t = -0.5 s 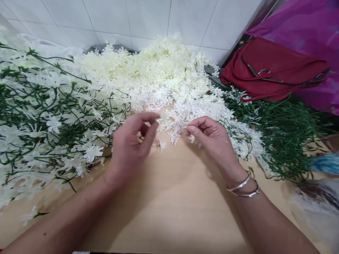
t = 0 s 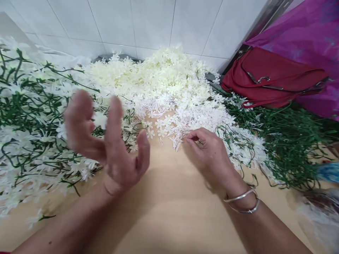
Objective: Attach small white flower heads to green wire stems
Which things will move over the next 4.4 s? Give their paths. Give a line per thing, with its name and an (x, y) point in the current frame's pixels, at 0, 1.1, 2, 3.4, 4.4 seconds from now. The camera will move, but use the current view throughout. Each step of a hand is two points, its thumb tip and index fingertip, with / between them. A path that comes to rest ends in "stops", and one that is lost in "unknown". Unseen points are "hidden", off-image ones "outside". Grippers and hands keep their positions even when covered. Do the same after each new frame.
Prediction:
small white flower head: hidden (175, 143) (172, 149) (165, 141) (171, 144)
left hand: (146, 133)/(135, 99) (172, 143)/(173, 144) (173, 148)/(166, 152) (171, 143)/(168, 144) (172, 147)/(175, 142)
right hand: (190, 139)/(188, 142) (178, 139)/(178, 142) (171, 150)/(172, 151) (190, 136)/(188, 142) (175, 146)/(182, 140)

